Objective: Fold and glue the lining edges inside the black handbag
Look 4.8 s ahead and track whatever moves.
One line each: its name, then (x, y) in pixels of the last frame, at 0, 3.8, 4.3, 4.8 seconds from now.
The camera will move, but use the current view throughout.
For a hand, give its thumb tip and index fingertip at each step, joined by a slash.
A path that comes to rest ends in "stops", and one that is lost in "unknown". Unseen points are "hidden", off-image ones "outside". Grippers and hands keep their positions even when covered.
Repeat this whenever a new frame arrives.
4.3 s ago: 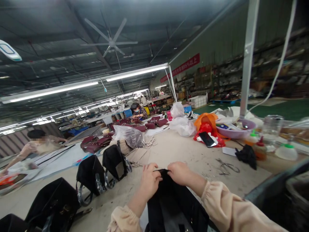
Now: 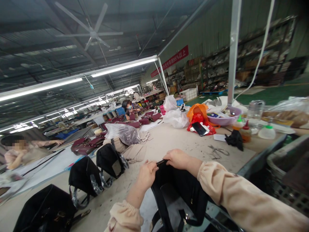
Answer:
black handbag: (178, 193) (172, 226) (171, 198) (188, 197)
right hand: (168, 163)/(166, 162) (205, 226)/(198, 209) (193, 223)/(183, 221) unknown

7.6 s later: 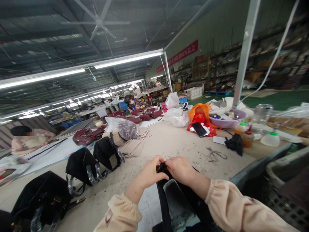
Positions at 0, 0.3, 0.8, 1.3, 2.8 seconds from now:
black handbag: (182, 204) (183, 204) (185, 197) (184, 198) (175, 200)
left hand: (167, 179)/(164, 165) (161, 170)/(164, 167) (160, 166)/(160, 171) (161, 167)/(160, 171) (156, 165)/(160, 161)
right hand: (168, 166)/(168, 168) (168, 165)/(168, 167) (173, 166)/(170, 162) (171, 162)/(172, 162) (179, 173)/(171, 163)

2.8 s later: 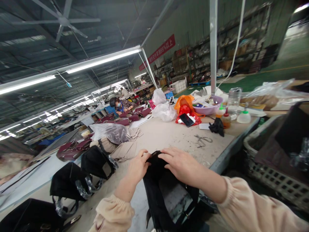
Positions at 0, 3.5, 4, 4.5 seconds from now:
black handbag: (169, 192) (162, 176) (169, 197) (176, 209)
right hand: (169, 165)/(161, 158) (179, 148)/(178, 150) (183, 178)/(180, 170) (177, 176)/(176, 177)

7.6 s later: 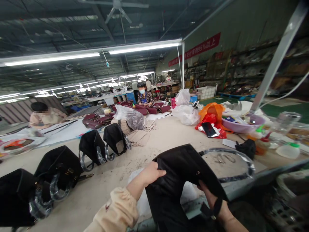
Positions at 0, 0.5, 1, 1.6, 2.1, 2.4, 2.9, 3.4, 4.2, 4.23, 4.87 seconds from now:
black handbag: (181, 184) (202, 204) (213, 224) outside (197, 220) (197, 217) (183, 198) (187, 191) (190, 185) (190, 184) (190, 182)
left hand: (167, 173)/(162, 174) (178, 181)/(175, 180) (183, 188)/(189, 182) (177, 198)/(182, 177) (178, 197)/(178, 168) (175, 189)/(180, 171) (164, 166)/(166, 158) (171, 161)/(170, 163) (171, 156)/(168, 160) (171, 155)/(167, 159) (172, 153)/(167, 158)

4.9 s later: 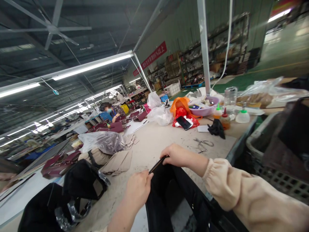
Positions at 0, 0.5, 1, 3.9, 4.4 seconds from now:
black handbag: (179, 201) (180, 202) (176, 200) (136, 215) (139, 211)
left hand: (150, 173)/(148, 181) (150, 171)/(148, 181) (148, 172)/(146, 182) (149, 183)/(148, 191) (144, 179)/(144, 185)
right hand: (165, 163)/(160, 161) (164, 163)/(160, 159) (215, 225)/(194, 166) (161, 229)/(152, 223) unknown

